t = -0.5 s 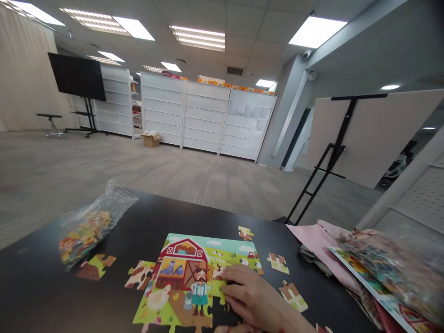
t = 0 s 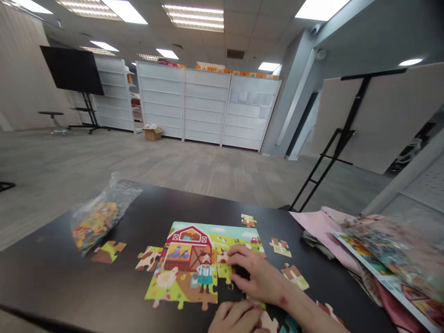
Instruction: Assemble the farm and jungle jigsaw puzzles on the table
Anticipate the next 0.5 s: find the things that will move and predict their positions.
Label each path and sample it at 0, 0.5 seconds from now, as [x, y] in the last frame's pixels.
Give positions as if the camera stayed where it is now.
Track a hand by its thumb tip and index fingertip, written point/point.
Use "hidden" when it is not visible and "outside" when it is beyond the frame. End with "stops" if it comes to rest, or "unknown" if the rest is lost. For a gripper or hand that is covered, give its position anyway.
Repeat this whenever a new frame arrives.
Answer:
right hand: [236, 277]/[226, 270] [239, 266]/[225, 262]

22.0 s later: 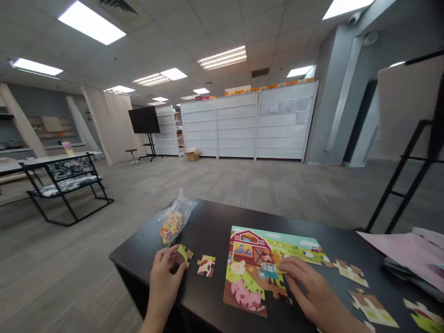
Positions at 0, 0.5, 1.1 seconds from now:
green and brown puzzle piece: [183, 255] [259, 288] [273, 306]
left hand: [183, 257]/[179, 246] [258, 291]/[248, 279] [255, 309]/[260, 289]
right hand: [284, 271]/[274, 267] [281, 310]/[264, 284] [290, 323]/[286, 319]

